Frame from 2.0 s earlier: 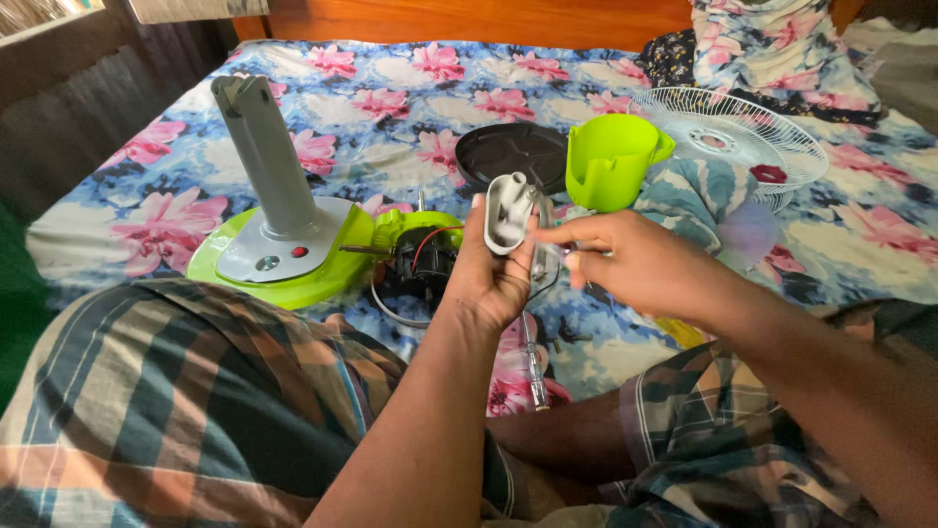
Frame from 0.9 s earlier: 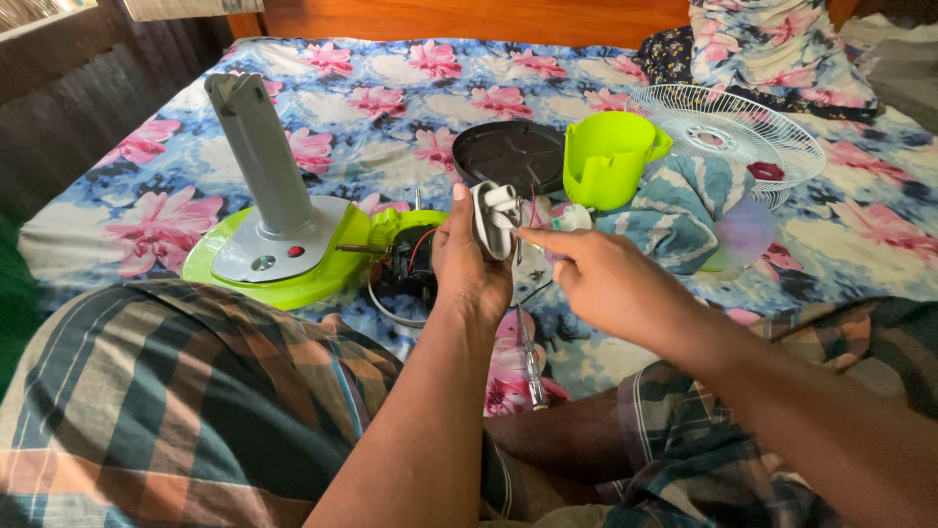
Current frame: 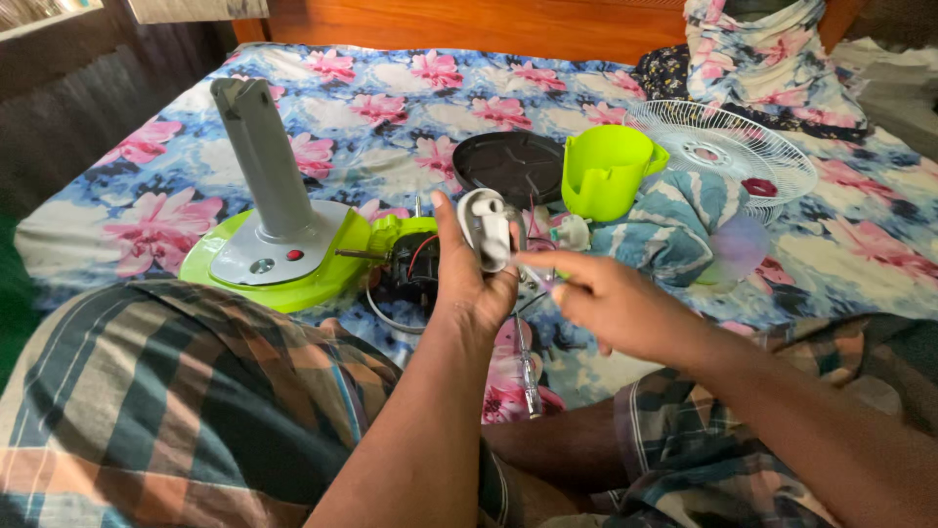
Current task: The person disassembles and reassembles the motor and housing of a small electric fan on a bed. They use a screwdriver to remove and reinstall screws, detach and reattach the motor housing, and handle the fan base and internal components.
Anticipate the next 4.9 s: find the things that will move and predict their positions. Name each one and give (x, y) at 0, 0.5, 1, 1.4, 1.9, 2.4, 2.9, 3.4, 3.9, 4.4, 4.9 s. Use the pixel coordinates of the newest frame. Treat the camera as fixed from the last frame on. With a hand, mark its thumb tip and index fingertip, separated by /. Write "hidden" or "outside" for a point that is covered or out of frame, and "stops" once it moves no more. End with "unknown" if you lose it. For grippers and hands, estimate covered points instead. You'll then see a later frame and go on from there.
white plastic fan neck bracket: (487, 229) (493, 235) (511, 250) (512, 250) (527, 258) (537, 255) (531, 257) (501, 237) (515, 259) (516, 263) (537, 285)
purple and clear toothbrush: (539, 276) (558, 218) (566, 239) (566, 253) (569, 270) (575, 274) (579, 260) (563, 198) (564, 250) (564, 221) (569, 281)
left hand: (431, 198)/(481, 200) (445, 203)/(484, 204) (488, 205)/(510, 220) (495, 206)/(507, 225) (526, 218)/(510, 240) (537, 218)/(524, 246) (521, 209)/(528, 235) (478, 193)/(504, 205) (502, 210)/(518, 232) (497, 222)/(523, 236) (522, 245)/(513, 268)
right hand: (554, 300)/(516, 259) (584, 241)/(568, 226) (596, 255)/(577, 244) (592, 267)/(578, 255) (585, 284)/(576, 275) (601, 281)/(574, 275) (590, 273)/(569, 257) (581, 234)/(565, 218) (591, 263)/(573, 261) (598, 240)/(579, 242) (586, 288)/(578, 295)

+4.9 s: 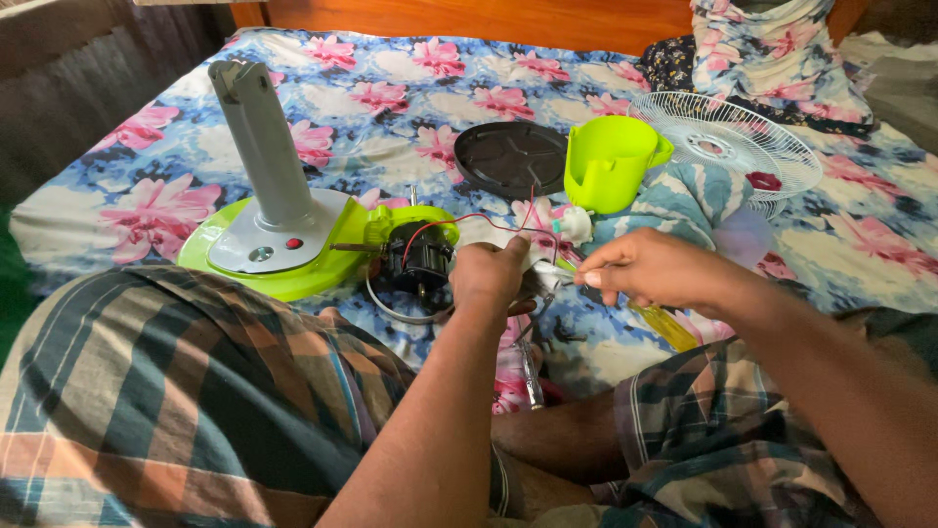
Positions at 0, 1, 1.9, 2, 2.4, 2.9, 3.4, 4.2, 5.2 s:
white plastic fan neck bracket: (539, 276) (533, 249) (536, 253) (537, 255) (546, 242) (546, 238) (536, 244) (544, 251) (512, 241)
purple and clear toothbrush: (572, 273) (577, 254) (569, 258) (569, 265) (628, 291) (630, 290) (569, 258) (631, 294) (618, 269)
left hand: (525, 235)/(516, 259) (510, 217)/(514, 237) (516, 222)/(501, 239) (518, 219)/(501, 235) (529, 208)/(520, 233) (532, 199)/(531, 227) (520, 209)/(508, 236) (524, 209)/(525, 236) (475, 214)/(505, 213)
right hand: (589, 280)/(581, 287) (582, 263)/(584, 269) (585, 265)/(586, 260) (579, 270)/(580, 272) (589, 264)/(571, 280) (593, 255)/(577, 276) (576, 266)/(578, 279) (588, 267)/(584, 290) (591, 247)/(587, 252)

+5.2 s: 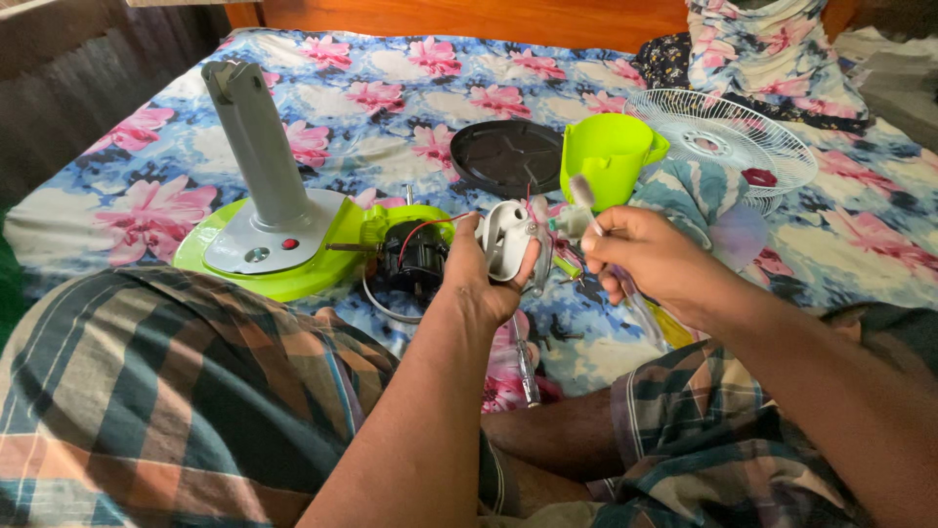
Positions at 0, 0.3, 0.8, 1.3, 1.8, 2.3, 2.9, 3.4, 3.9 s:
white plastic fan neck bracket: (507, 241) (509, 243) (509, 246) (511, 244) (511, 236) (513, 228) (543, 240) (539, 232) (536, 234)
purple and clear toothbrush: (613, 267) (627, 256) (626, 256) (621, 270) (608, 266) (604, 244) (578, 256) (611, 299) (599, 288)
left hand: (471, 214)/(500, 212) (473, 226)/(506, 220) (478, 228)/(508, 223) (486, 219)/(513, 219) (472, 205)/(515, 211) (465, 204)/(519, 207) (535, 200)/(529, 224) (527, 196)/(523, 217) (527, 195)/(519, 221)
right hand: (585, 245)/(582, 250) (620, 188)/(602, 250) (617, 197)/(598, 252) (597, 244)/(583, 239) (589, 223)/(571, 234) (592, 226)/(580, 216) (589, 259)/(576, 258) (582, 268)/(556, 272) (570, 258)/(555, 273)

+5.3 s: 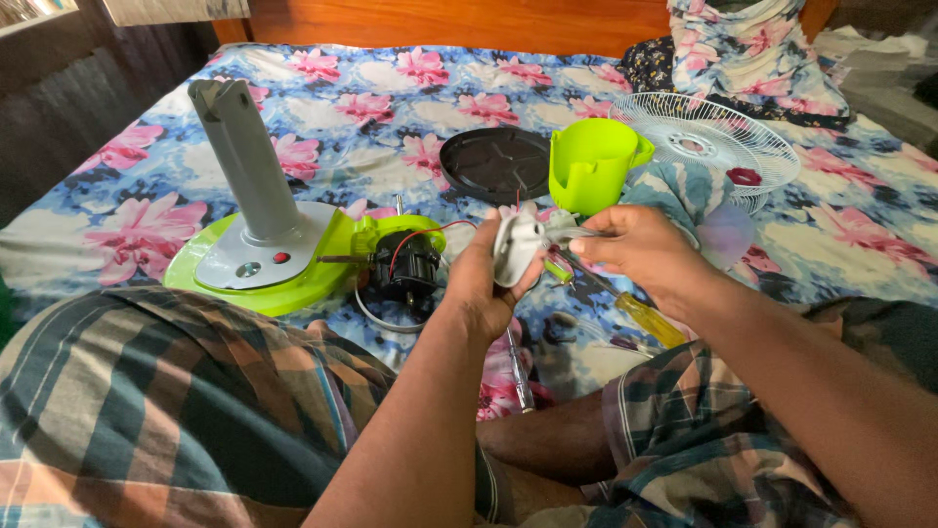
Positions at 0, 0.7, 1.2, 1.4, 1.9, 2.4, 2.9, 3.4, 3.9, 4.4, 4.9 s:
white plastic fan neck bracket: (519, 246) (544, 265) (545, 242) (548, 260) (560, 276) (583, 318) (571, 328) stops
purple and clear toothbrush: (582, 233) (625, 343) stops
black fan motor with green plate: (403, 261) (403, 261) (403, 261) (403, 261) (403, 261) (403, 261) (414, 254) (448, 255) (477, 248) (509, 184) (455, 184)
left hand: (492, 212)/(521, 220) (511, 249)/(511, 235) (507, 213)/(532, 223) (513, 230)/(538, 233) (517, 235)/(537, 250) (440, 198)/(443, 207) (384, 241)/(393, 247) (415, 237)/(407, 245) (428, 211)/(440, 222) (465, 208)/(471, 230) (441, 182)/(467, 197)
right hand: (574, 247)/(576, 240) (573, 260)/(566, 241) (580, 233)/(575, 239) (585, 252)/(575, 246) (567, 248)/(560, 266) (583, 290)/(589, 289) (554, 286)/(554, 274) (523, 265)/(531, 221) (498, 242)/(505, 227) (542, 215)/(530, 210) (507, 214)/(487, 221)

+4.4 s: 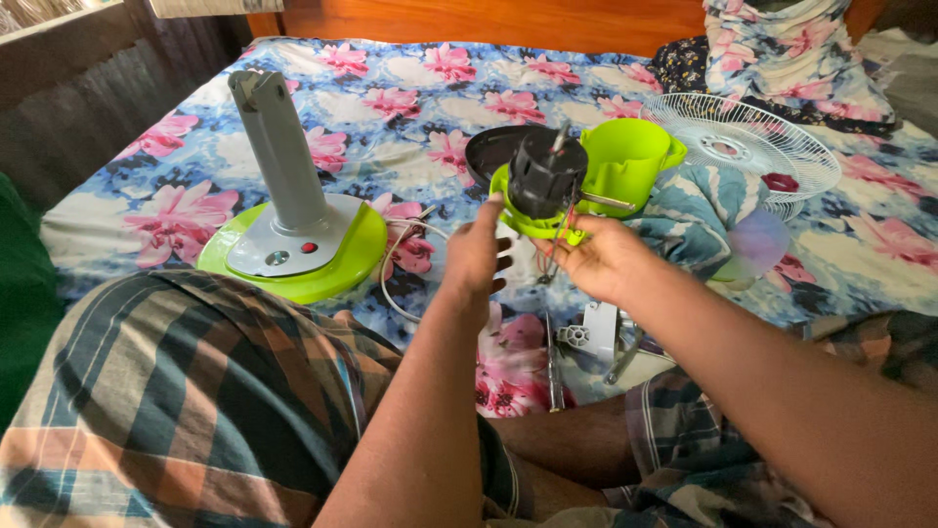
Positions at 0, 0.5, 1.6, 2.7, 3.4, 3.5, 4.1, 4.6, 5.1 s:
black fan motor with green plate: (544, 182) (497, 180) (450, 133) (381, 128) (481, 165) (478, 163) (457, 173) (496, 235) (526, 278)
left hand: (495, 205)/(499, 227) (474, 178)/(498, 194) (382, 154)/(441, 142) (354, 108)/(349, 120) (437, 144)/(468, 166) (435, 145)/(467, 165) (413, 149)/(441, 167) (452, 225)/(497, 269) (519, 250)/(489, 253)
right hand: (570, 215)/(557, 209) (538, 212)/(516, 219) (531, 255)/(535, 283) (605, 237)/(617, 217) (596, 248)/(596, 214) (596, 248)/(595, 214) (572, 208)/(564, 204) (549, 194)/(540, 194) (542, 208)/(532, 212)

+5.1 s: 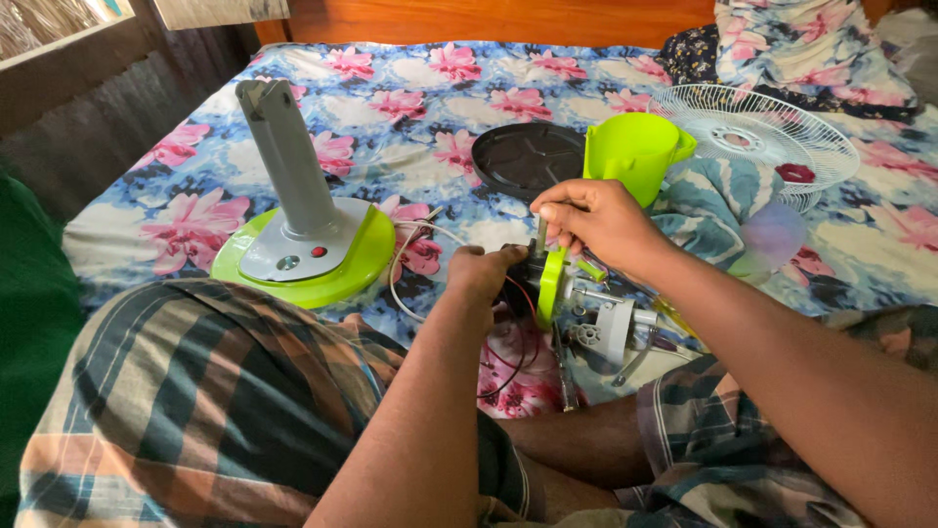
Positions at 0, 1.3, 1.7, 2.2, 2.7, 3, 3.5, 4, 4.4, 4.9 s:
black fan motor with green plate: (528, 280) (516, 261) (515, 259) (515, 257) (514, 258) (517, 258) (520, 256) (517, 256) (521, 257) (526, 257)
small thin dark stick: hidden (550, 178) (544, 206) (537, 209) (543, 217) (548, 212) (556, 205) (552, 210) (563, 191) (568, 212)
left hand: (522, 250)/(494, 253) (516, 252)/(507, 233) (513, 250)/(510, 238) (510, 249)/(510, 239) (513, 251)/(510, 238) (523, 259)/(510, 235) (527, 259)/(492, 235) (527, 258)/(499, 239) (530, 261)/(504, 239) (535, 263)/(508, 236)
right hand: (543, 208)/(534, 212) (579, 191)/(572, 188) (551, 199)/(547, 205) (549, 208)/(541, 204) (540, 234)/(536, 223) (540, 240)/(538, 229) (556, 219)/(549, 207) (550, 224)/(542, 211) (567, 192)/(561, 180) (572, 210)/(564, 207)

